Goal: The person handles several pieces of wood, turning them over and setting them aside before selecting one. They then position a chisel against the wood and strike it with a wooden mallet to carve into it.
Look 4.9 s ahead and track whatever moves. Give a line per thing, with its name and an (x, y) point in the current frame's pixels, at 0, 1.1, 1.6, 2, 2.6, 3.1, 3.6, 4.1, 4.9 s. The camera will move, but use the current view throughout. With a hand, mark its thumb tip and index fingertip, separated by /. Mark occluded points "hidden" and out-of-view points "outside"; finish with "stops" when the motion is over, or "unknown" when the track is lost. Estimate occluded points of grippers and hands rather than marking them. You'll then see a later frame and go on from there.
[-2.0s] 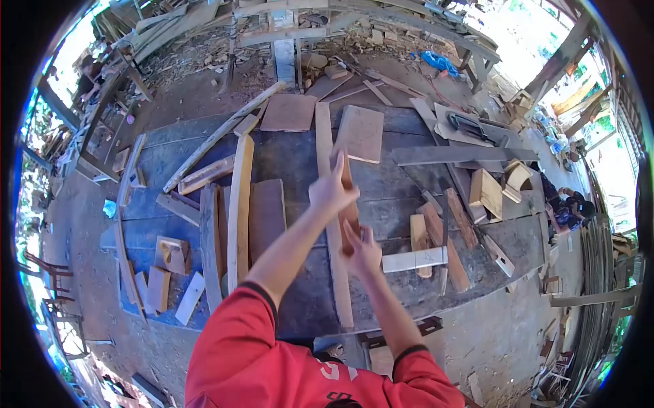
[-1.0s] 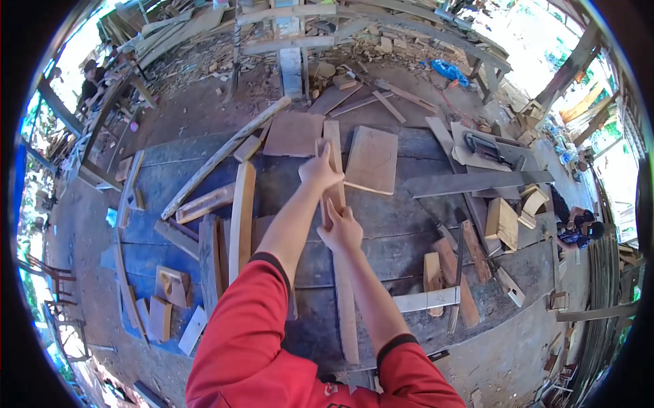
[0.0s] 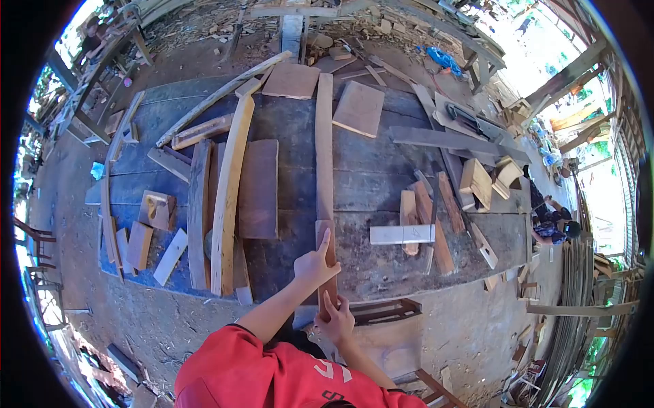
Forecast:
long narrow wooden plank: (325, 173) (324, 176) (323, 171) (323, 173) (323, 191) (322, 177) stops
reddish wooden hand plane block: (327, 271) (345, 277) (373, 293) (365, 293) (357, 292) (335, 284) (333, 130) (329, 250) (327, 151)
left hand: (338, 266)/(326, 229) (344, 263)/(321, 230) (334, 279)/(313, 245) (333, 287)/(307, 251) (334, 304)/(319, 275) (350, 275)/(332, 238) (343, 116)/(333, 86) (338, 236)/(324, 196) (336, 140)/(325, 109)
right hand: (318, 316)/(325, 292) (336, 322)/(348, 299) (358, 331)/(374, 311) (354, 333)/(368, 311) (350, 331)/(361, 310) (333, 327)/(338, 308) (326, 168)/(332, 142) (325, 299)/(329, 275) (322, 191)/(328, 163)

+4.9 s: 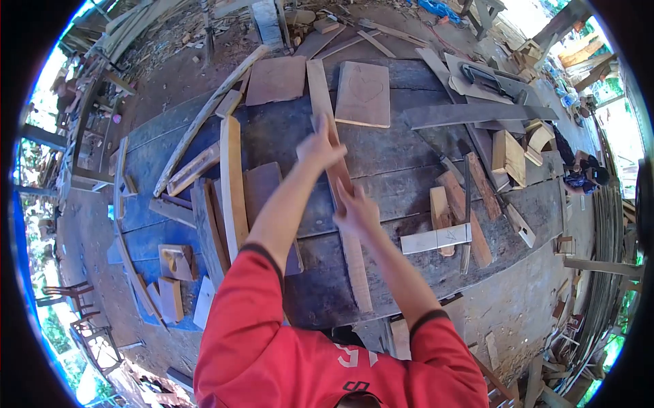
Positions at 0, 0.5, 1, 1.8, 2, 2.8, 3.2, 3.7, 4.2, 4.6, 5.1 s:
reddish wooden hand plane block: (335, 165) (347, 234) (356, 300) (333, 166) (353, 272) (331, 114) (347, 227) (356, 282) (319, 85) (347, 251) (378, 313)
left hand: (343, 148)/(321, 112) (358, 214)/(331, 169) (364, 289)/(347, 255) (343, 146)/(317, 103) (362, 260)/(343, 219) (340, 98)/(318, 64) (356, 209)/(334, 166) (366, 270)/(344, 234) (330, 68)/(301, 35) (356, 234)/(330, 193) (390, 318)/(359, 291)
right hand: (339, 214)/(339, 180) (348, 285)/(352, 257) (353, 342)/(358, 320) (335, 222)/(336, 186) (349, 318)/(356, 293) (331, 164)/(335, 127) (347, 279)/(351, 250) (357, 324)/(361, 300) (323, 145)/(326, 105) (348, 299)/(356, 269) (373, 333)/(397, 314)

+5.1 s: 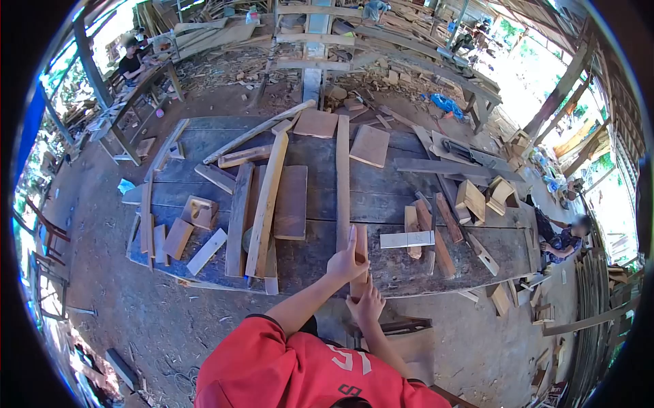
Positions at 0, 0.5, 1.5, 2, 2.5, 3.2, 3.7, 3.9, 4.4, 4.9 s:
long narrow wooden plank: (343, 194) (344, 189) (338, 187) (335, 194) (334, 207) (326, 210) (336, 201) (338, 196) stops
reddish wooden hand plane block: (359, 263) (376, 262) (368, 220) (369, 237) (366, 242) (346, 250) (338, 247) (338, 243) (335, 245) (334, 239)
left hand: (368, 262)/(350, 227) (348, 247)/(336, 250) (345, 246)/(330, 249) (331, 248)/(337, 255) (327, 275)/(319, 283) (316, 293)/(296, 291) (330, 294)/(314, 285) (334, 291)/(321, 278) (338, 295)/(317, 266) (347, 282)/(320, 253)
right hand: (350, 298)/(373, 276) (370, 280)/(382, 274) (373, 234)/(374, 226) (372, 251)/(374, 243) (368, 257)/(369, 247) (349, 265)/(351, 255) (336, 262)/(346, 254) (332, 258)/(348, 249) (325, 260)/(347, 234) (324, 243)/(346, 213)

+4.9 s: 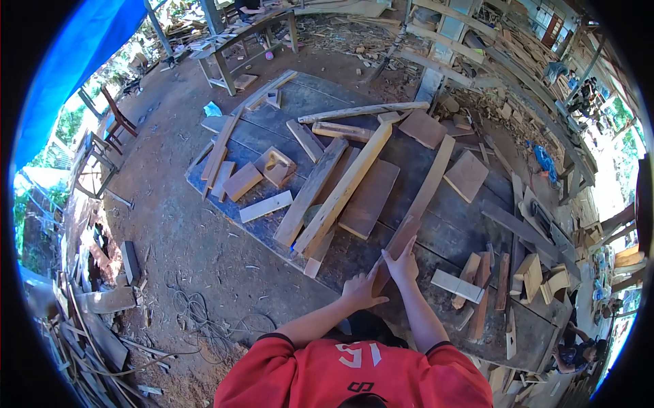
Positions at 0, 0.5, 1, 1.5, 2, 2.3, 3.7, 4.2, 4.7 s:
long narrow wooden plank: (417, 208) (417, 208) (417, 208) (417, 208) (417, 208) (417, 208) (394, 197) (347, 229) (316, 258)
reddish wooden hand plane block: (394, 255) (397, 251) (379, 273) (400, 242) (452, 162) (421, 230) (423, 277) (411, 280) (408, 278)
left hand: (385, 301)/(374, 262) (385, 291)/(388, 263) (370, 313)/(375, 279) (387, 281)/(395, 249) (443, 194)/(445, 166) (407, 271)/(414, 236) (353, 242)/(353, 237) (248, 279)/(258, 268) (207, 245)/(212, 239)
right hand: (383, 254)/(418, 235) (387, 244)/(413, 224) (376, 262)/(404, 241) (394, 235)/(421, 216) (446, 154)/(465, 142) (415, 223)/(442, 206) (426, 264)/(455, 247) (413, 267)/(442, 245) (407, 265)/(436, 241)

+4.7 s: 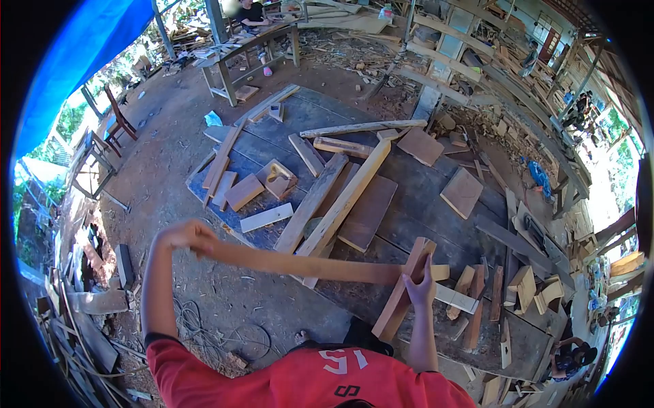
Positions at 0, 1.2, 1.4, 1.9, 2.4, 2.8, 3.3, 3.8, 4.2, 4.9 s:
long narrow wooden plank: (317, 268) (340, 230) (341, 232) (355, 214) (401, 172) (412, 222) (410, 225) (404, 235) (407, 226) (407, 226)
reddish wooden hand plane block: (405, 289) (406, 288) (405, 289) (420, 295) (428, 297) (432, 297) (433, 296) (416, 292) (368, 289) (433, 190)
left hand: (212, 251)/(216, 246) (321, 244)/(324, 251) (350, 249)/(351, 253) (354, 216)/(353, 215) (405, 162)/(400, 157) (417, 207)/(414, 203) (416, 213)/(414, 208) (391, 259)/(390, 241) (355, 336)/(349, 298) (426, 214)/(425, 185)
right hand: (404, 276)/(432, 253) (405, 278)/(428, 255) (404, 279)/(427, 256) (422, 285)/(449, 266) (427, 289)/(452, 269) (432, 290)/(456, 272) (433, 289)/(455, 271) (418, 281)/(442, 264) (367, 275)/(396, 259) (431, 176)/(450, 167)

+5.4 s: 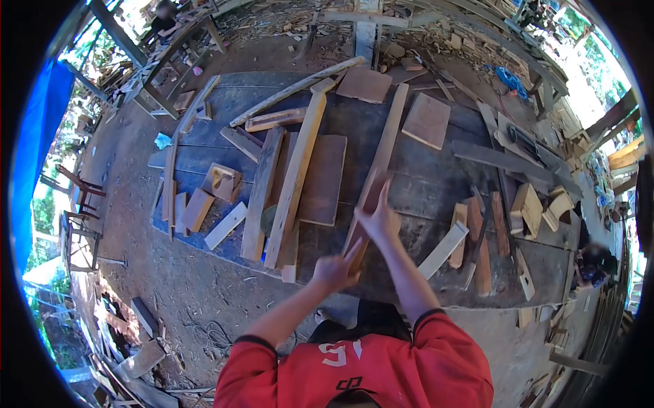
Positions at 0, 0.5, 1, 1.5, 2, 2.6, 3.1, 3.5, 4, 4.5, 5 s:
reddish wooden hand plane block: (366, 224) (355, 247) (397, 88) (349, 272) (375, 189) (388, 168) (352, 259) (383, 132) (370, 213) (366, 234) (397, 97)
left hand: (357, 275)/(358, 239) (353, 300)/(351, 264) (397, 133)/(390, 92) (347, 325)/(343, 290) (377, 240)/(368, 202) (383, 225)/(378, 181) (349, 312)/(344, 273) (392, 167)/(377, 134) (372, 269)/(363, 230) (371, 291)/(360, 253) (403, 134)/(392, 98)
right hand: (357, 212)/(391, 181) (347, 239)/(370, 207) (388, 74)/(413, 52) (343, 265)/(374, 232) (370, 181)/(394, 152) (378, 155)/(403, 123) (345, 250)/(367, 221) (374, 122)/(388, 101) (362, 200)/(387, 170) (358, 228)/(380, 198) (389, 87)/(408, 70)

